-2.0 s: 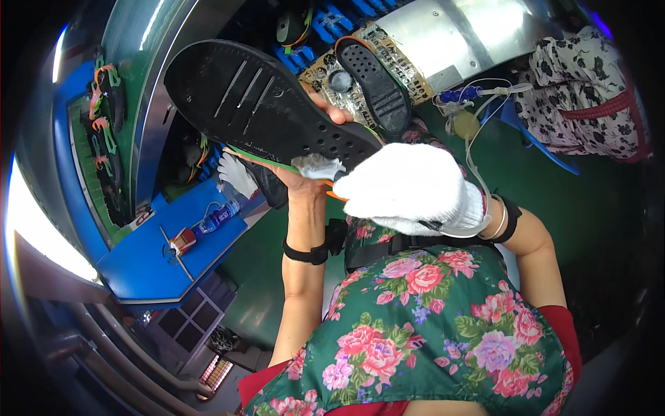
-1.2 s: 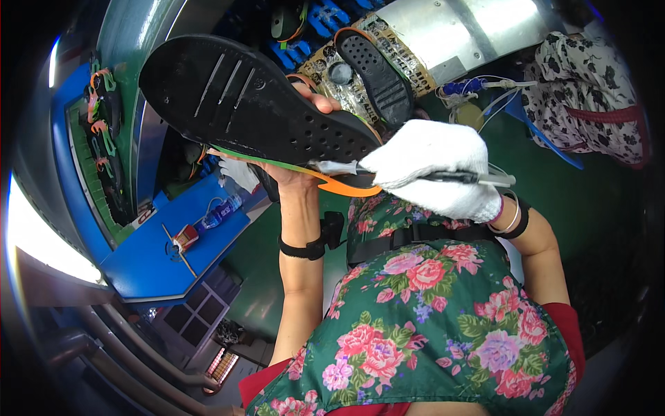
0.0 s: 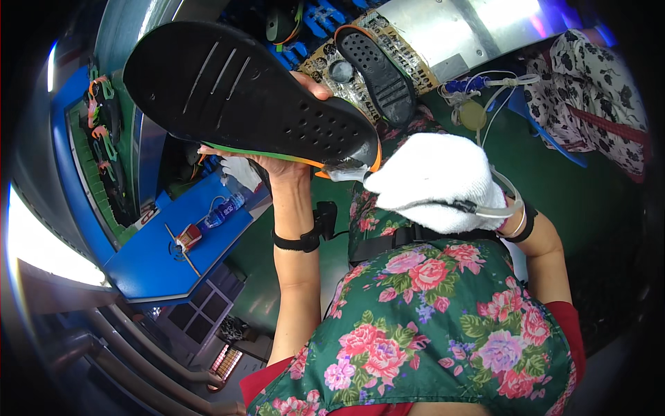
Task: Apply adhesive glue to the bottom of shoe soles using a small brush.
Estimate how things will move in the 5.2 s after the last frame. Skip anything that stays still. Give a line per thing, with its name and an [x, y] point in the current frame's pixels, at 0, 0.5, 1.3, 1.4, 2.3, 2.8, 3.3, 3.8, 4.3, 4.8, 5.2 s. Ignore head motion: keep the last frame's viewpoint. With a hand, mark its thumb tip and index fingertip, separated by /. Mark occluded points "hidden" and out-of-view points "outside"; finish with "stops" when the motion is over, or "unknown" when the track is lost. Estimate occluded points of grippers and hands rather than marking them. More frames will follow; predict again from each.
small glue brush with feed tube: [372, 179] [369, 184] [376, 196] [374, 234] [374, 204] [365, 115] [355, 139] [301, 115] [303, 122] [311, 173] [320, 152]
black sole with orange and green trim: [249, 102] [269, 93] [286, 104] [296, 107] [367, 113] [353, 111] [326, 122] [324, 126] [323, 123] [297, 113] [286, 117]
left hand: [201, 171]/[281, 79] [210, 153]/[289, 66] [217, 145]/[321, 85] [217, 139]/[322, 80] [322, 75]/[372, 83] [317, 106]/[353, 94] [293, 141]/[332, 118] [291, 143]/[346, 100] [295, 147]/[350, 108] [276, 145]/[329, 87] [256, 144]/[314, 79]
right hand: [396, 205]/[385, 202] [395, 206]/[386, 197] [399, 221]/[387, 221] [404, 240]/[393, 241] [407, 213]/[381, 223] [390, 136]/[377, 125] [383, 167]/[367, 164] [352, 162]/[313, 153] [347, 179]/[309, 172] [353, 193]/[324, 181] [355, 186]/[331, 174]

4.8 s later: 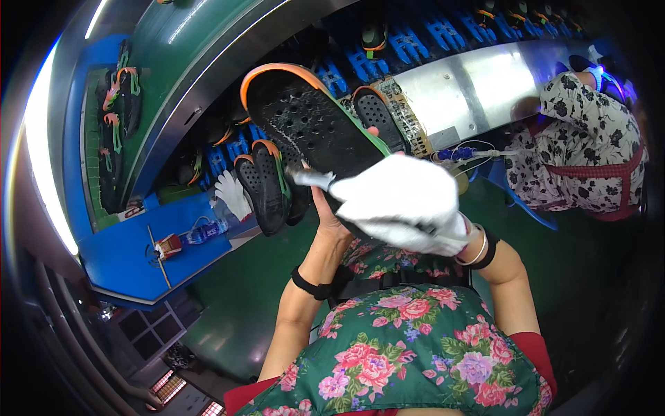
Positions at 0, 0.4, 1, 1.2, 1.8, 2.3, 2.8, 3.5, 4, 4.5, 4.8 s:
small glue brush with feed tube: [337, 185] [346, 170] [346, 213] [352, 223] [361, 228] [361, 253] [363, 220] [352, 196] [385, 170] [435, 153] [450, 158]
black sole with orange and green trim: [322, 140] [312, 141] [298, 139] [300, 141] [308, 134] [338, 143] [351, 141] [296, 159] [133, 84] stops
black sole with orange and green trim: hidden hidden hidden hidden hidden hidden hidden hidden outside outside [291, 72]
left hand: [299, 162]/[352, 126] [279, 158]/[345, 115] [269, 151]/[331, 106] [264, 150]/[333, 104] [257, 149]/[350, 108] [288, 128]/[363, 114] [307, 125]/[359, 121] [254, 184]/[317, 152] [146, 103]/[177, 67] outside [290, 113]/[261, 87]
right hand: [367, 211]/[349, 192] [368, 206]/[354, 190] [372, 234]/[355, 225] [373, 247]/[360, 243] [384, 251]/[375, 248] [389, 270]/[371, 266] [389, 264]/[371, 258] [380, 200]/[377, 192] [399, 176]/[392, 162] [450, 162]/[448, 146] [466, 167]/[468, 152]

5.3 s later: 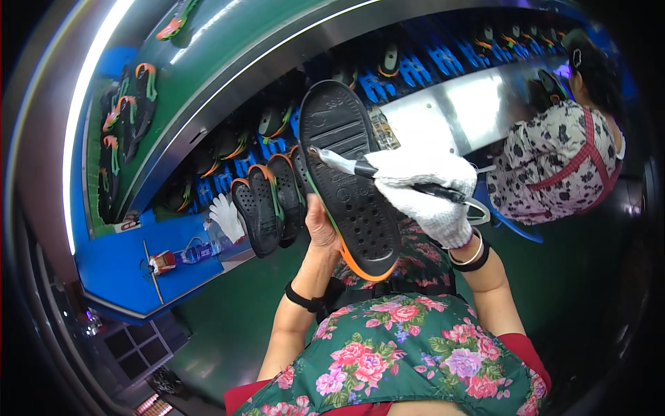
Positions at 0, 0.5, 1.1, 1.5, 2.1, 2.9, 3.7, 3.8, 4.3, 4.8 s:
small glue brush with feed tube: [364, 168] [364, 155] [356, 158] [351, 176] [356, 198] [368, 210] [377, 208] [382, 201] [384, 200] [374, 213]
black sole with orange and green trim: [348, 182] [365, 180] [339, 181] [333, 174] [326, 171] [303, 158] [289, 146] [284, 145] [285, 137] [297, 139]
left hand: [309, 196]/[345, 165] [318, 184]/[365, 163] [303, 191]/[342, 169] [303, 187]/[345, 165] [292, 183]/[353, 171] [261, 173]/[345, 149] [270, 155]/[327, 133] [263, 155]/[329, 133] [256, 154]/[330, 127] [259, 167]/[339, 129]
right hand: [387, 190]/[384, 175] [372, 201]/[356, 181] [371, 203]/[358, 186] [363, 217]/[351, 202] [370, 235]/[357, 223] [386, 235]/[380, 222] [395, 232]/[388, 223] [398, 228]/[392, 216] [397, 231]/[392, 220] [388, 243]/[382, 238]

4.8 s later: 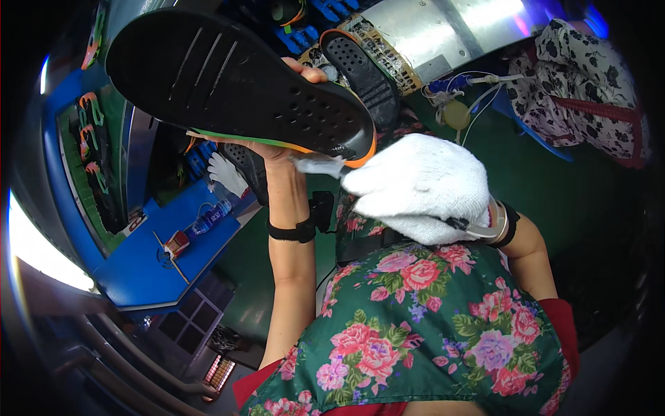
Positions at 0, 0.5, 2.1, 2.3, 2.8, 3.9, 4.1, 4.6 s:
small glue brush with feed tube: [348, 172] [379, 160] [376, 180] [384, 118] [389, 115] [327, 82] [322, 124] [332, 98]
black sole with orange and green trim: [241, 89] [255, 96] [351, 98] [334, 98] [327, 97] [336, 106] [329, 103] [295, 91]
left hand: [201, 146]/[282, 63] [207, 149]/[294, 73] [285, 56]/[352, 57] [296, 96]/[336, 88] [313, 110]/[336, 97] [305, 121]/[357, 91] [305, 112]/[370, 80] [267, 105]/[329, 52]
right hand: [375, 208]/[361, 210] [401, 190]/[395, 181] [400, 195]/[390, 193] [401, 139]/[395, 126] [403, 149]/[386, 130] [370, 142]/[343, 122] [363, 160]/[336, 148] [364, 149]/[343, 133]

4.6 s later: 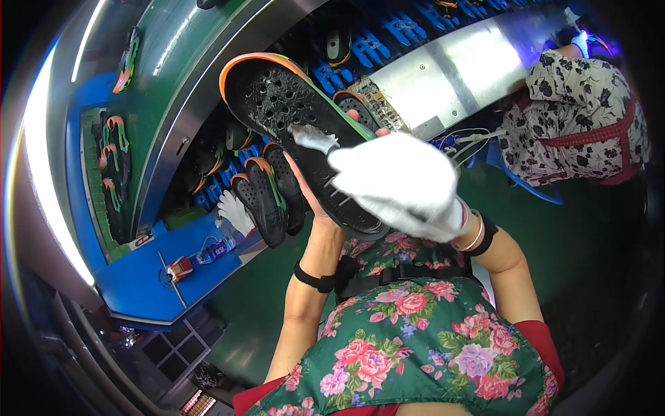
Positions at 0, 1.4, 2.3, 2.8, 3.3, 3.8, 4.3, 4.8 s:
small glue brush with feed tube: [337, 151] [359, 229] [371, 249] [376, 134] [383, 224] [423, 156] [402, 161] [411, 167]
black sole with orange and green trim: [306, 144] [298, 137] [353, 147] [354, 153] [297, 159] [207, 187] [126, 127] [126, 127]
left hand: [281, 153]/[337, 111] [253, 151]/[341, 101] [296, 135]/[357, 123] [313, 147]/[367, 135] [267, 171]/[329, 146] [186, 236]/[224, 166] [147, 172]/[159, 137] [220, 2]/[200, 5]
right hand: [360, 193]/[344, 179] [382, 255]/[368, 253] [400, 264]/[385, 264] [398, 150]/[389, 141] [411, 227]/[407, 219] [442, 161]/[439, 147] [422, 161]/[414, 148] [433, 169]/[428, 154]

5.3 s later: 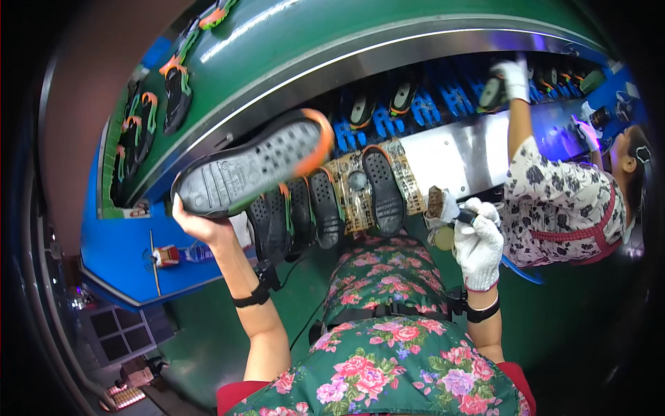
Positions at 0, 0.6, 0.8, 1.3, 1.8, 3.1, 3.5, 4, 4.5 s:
small glue brush with feed tube: [464, 215] [400, 215] [409, 218] [401, 218] [379, 212] [389, 200] [372, 224] [388, 223] [373, 251]
black sole with orange and green trim: [253, 166] [370, 248] [377, 249] [380, 228] [383, 215] [366, 197] [355, 191] [353, 193] [346, 182]
left hand: [179, 191]/[185, 167] [321, 190]/[372, 193] [334, 217]/[400, 228] [323, 208]/[385, 199] [333, 214]/[380, 198] [342, 199]/[391, 191] [329, 200]/[384, 192] [309, 196]/[385, 199] [291, 193]/[371, 179]
right hand: [475, 225]/[479, 212] [423, 229]/[413, 211] [425, 231]/[421, 208] [414, 241]/[413, 231] [399, 243]/[391, 225] [388, 244]/[384, 224] [381, 255]/[372, 243] [394, 256]/[388, 241] [387, 275]/[382, 267]

